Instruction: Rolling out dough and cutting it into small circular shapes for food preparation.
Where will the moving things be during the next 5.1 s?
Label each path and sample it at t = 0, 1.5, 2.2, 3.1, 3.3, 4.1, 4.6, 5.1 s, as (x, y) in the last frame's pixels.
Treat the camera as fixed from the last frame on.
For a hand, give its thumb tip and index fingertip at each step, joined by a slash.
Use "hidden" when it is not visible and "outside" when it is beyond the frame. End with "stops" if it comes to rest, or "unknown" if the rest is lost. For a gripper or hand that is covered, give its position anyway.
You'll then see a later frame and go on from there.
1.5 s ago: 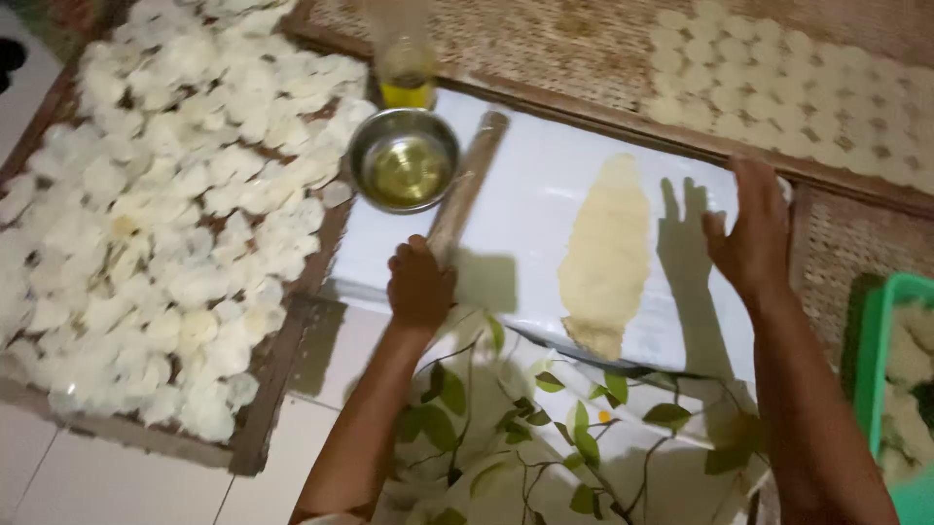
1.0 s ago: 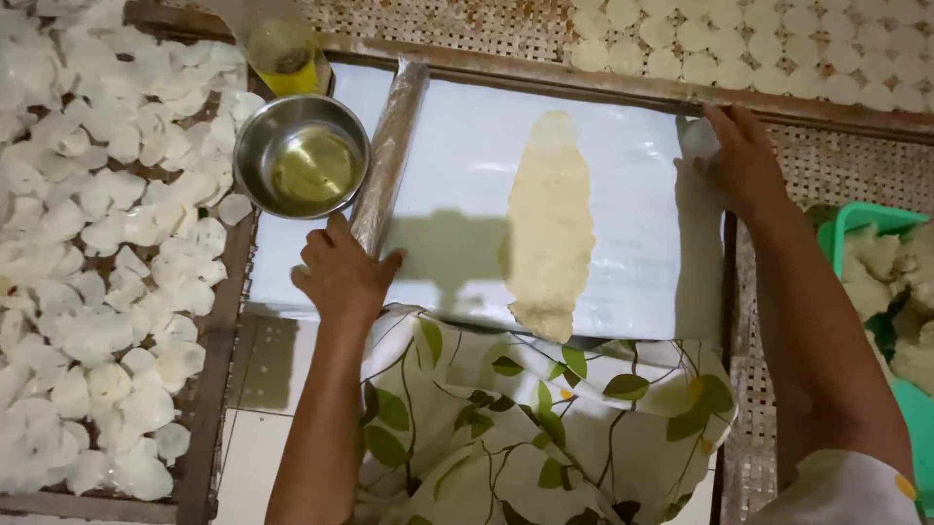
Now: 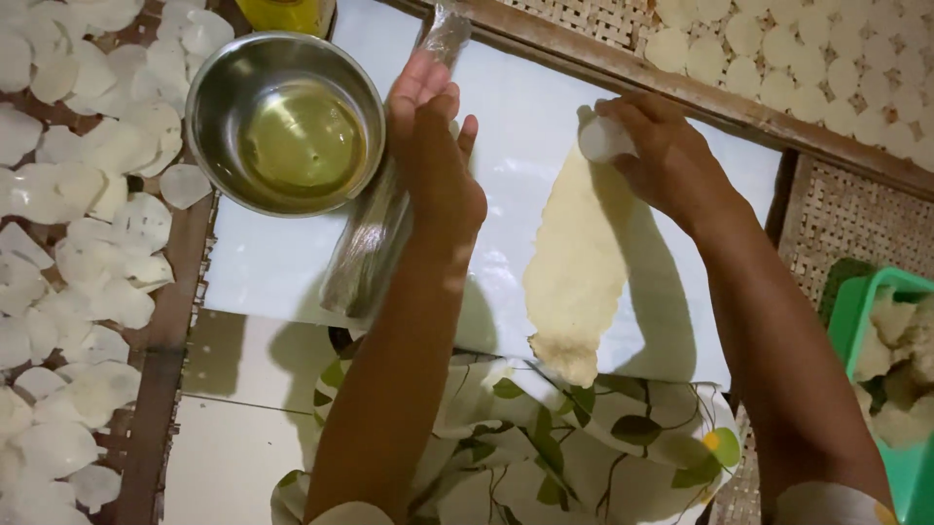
small translucent plastic cutter cup: (603, 140) (602, 135) (643, 168) (575, 190) (573, 188) (707, 149) (634, 211) (622, 210)
left hand: (448, 101)/(433, 50) (470, 110)/(461, 66) (472, 124)/(463, 77) (463, 139)/(456, 90) (480, 138)/(467, 92) (484, 141)/(468, 90) (486, 143)/(470, 83) (490, 132)/(475, 91)
right hand: (626, 166)/(603, 108) (605, 162)/(608, 106) (657, 194)/(656, 134) (594, 216)/(581, 166) (577, 216)/(577, 167) (705, 181)/(719, 119) (643, 237)/(636, 177) (636, 232)/(621, 181)

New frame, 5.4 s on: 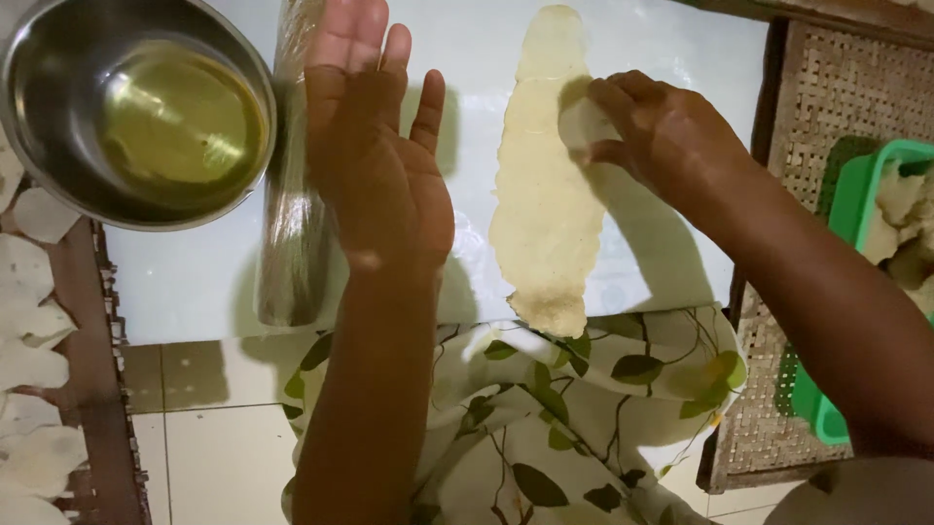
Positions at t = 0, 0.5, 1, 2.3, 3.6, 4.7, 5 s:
small translucent plastic cutter cup: (585, 125) (586, 131) (522, 166) (511, 169) (560, 190) (567, 179) (721, 121)
left hand: (382, 71)/(349, 0) (390, 96)/(356, 18) (382, 90)/(353, 8) (436, 90)/(460, 72) (439, 76)/(451, 46) (470, 91)/(465, 54) (469, 84)/(468, 40)
right hand: (592, 155)/(588, 94) (594, 162)/(583, 99) (543, 200)/(517, 125) (501, 217)/(495, 131) (571, 214)/(556, 159) (567, 209)/(572, 150) (711, 166)/(730, 71)

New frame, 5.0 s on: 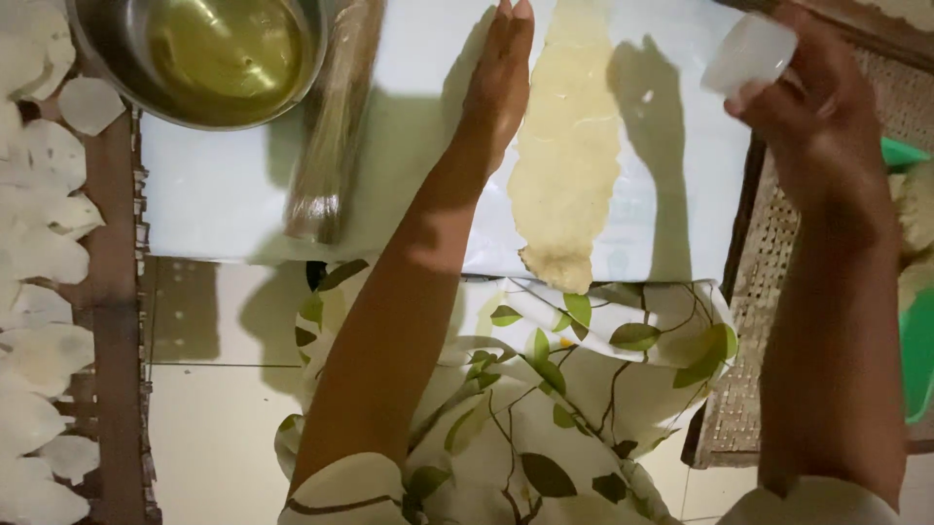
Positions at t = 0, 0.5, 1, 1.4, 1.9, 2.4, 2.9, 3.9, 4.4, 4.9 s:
small translucent plastic cutter cup: (750, 57) (551, 170) (541, 164) (543, 162) (541, 158) (540, 157) (736, 134) (583, 188) stops
left hand: (519, 20)/outside (512, 15)/outside (519, 14)/(511, 8) (522, 8)/(504, 18) (518, 12)/(498, 14) (514, 25)/(501, 11) (505, 33)/(501, 16) stops
right hand: (737, 102)/(762, 9) (571, 204)/(553, 134) (562, 195)/(543, 129) (553, 193)/(549, 132) (548, 188)/(553, 129) (536, 187)/(561, 132) (731, 173)/(768, 100) (600, 214)/(586, 157) (579, 221)/(595, 169) (580, 222)/(592, 163)

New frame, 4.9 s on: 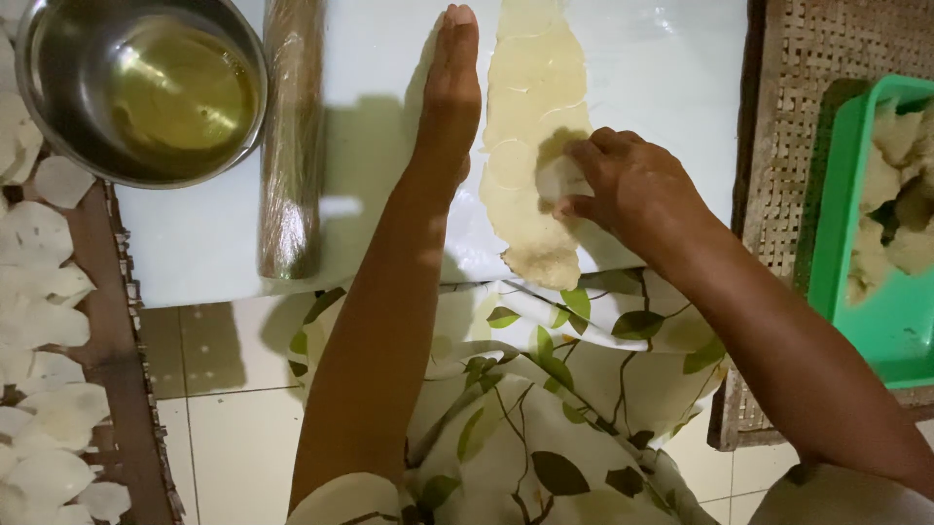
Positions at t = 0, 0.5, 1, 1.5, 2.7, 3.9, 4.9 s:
small translucent plastic cutter cup: (560, 178) (557, 179) (665, 64) hidden (695, 28) stops
left hand: (462, 33)/(466, 10) (466, 31)/(469, 10) outside outside outside outside outside
right hand: (567, 213)/(572, 149) (570, 210)/(560, 150) (674, 91)/(679, 13) outside outside (569, 3)/outside outside

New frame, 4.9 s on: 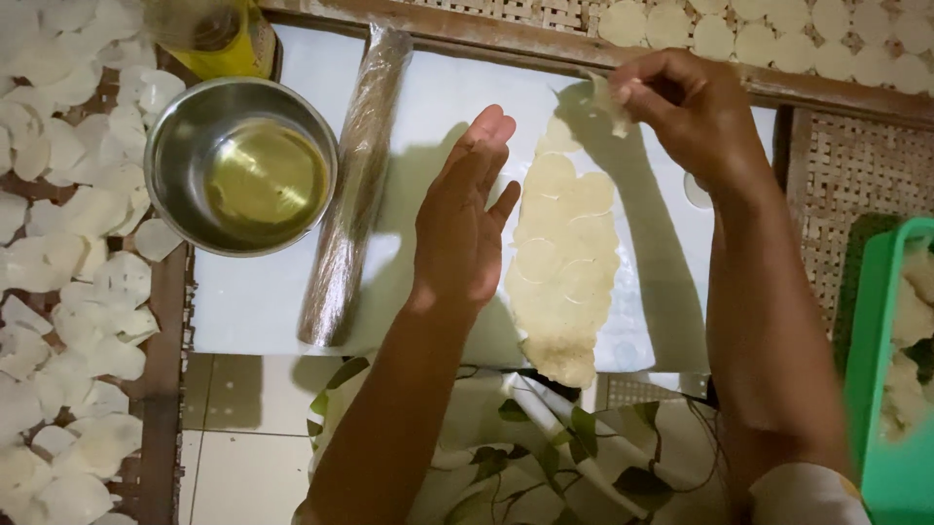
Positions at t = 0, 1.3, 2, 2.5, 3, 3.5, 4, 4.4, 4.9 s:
ragged dough trimming: (613, 105) (536, 151) (482, 244) (481, 229) (487, 228) (490, 230) hidden hidden hidden
left hand: (481, 152)/(500, 114) (484, 153)/(502, 115) (439, 144)/(455, 92) (442, 144)/(454, 96) (442, 147)/(459, 99) (442, 145)/(460, 98) (421, 130)/(412, 98) (456, 171)/(437, 125) (514, 151)/(494, 135)
right hand: (615, 95)/(614, 85) (557, 147)/(555, 136) (500, 245)/(486, 238) (508, 221)/(495, 219) (502, 225)/(495, 222) (497, 209)/(498, 213) (478, 288)/(465, 244) (489, 247)/(473, 186) (543, 120)/(546, 117)

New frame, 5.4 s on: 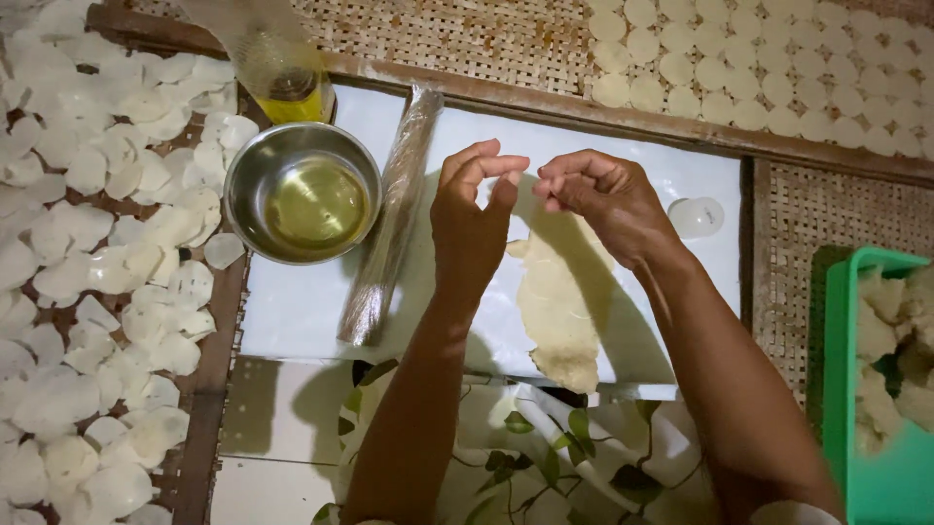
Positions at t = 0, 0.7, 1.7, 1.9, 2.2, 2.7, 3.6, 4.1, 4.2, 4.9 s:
thin round dough disc: (567, 161) (567, 161) (566, 154) (566, 156) (582, 165) (602, 156) (538, 191) (541, 216) (542, 218) (558, 196)
left hand: (509, 178)/(523, 164) (515, 174)/(504, 197) (532, 197)/(523, 198) (533, 200)/(522, 198) (537, 199)/(526, 195) (531, 207)/(515, 174) (506, 180)/(536, 181) (522, 190)/(547, 204) (521, 189)/(547, 203) (492, 177)/(515, 167)
right hand: (555, 184)/(546, 176) (611, 175)/(606, 172) (558, 189)/(572, 181) (561, 190)/(570, 182) (600, 171)/(596, 159) (627, 158)/(621, 152) (586, 183)/(570, 164) (570, 212)/(549, 187) (569, 215)/(551, 188) (591, 195)/(576, 173)

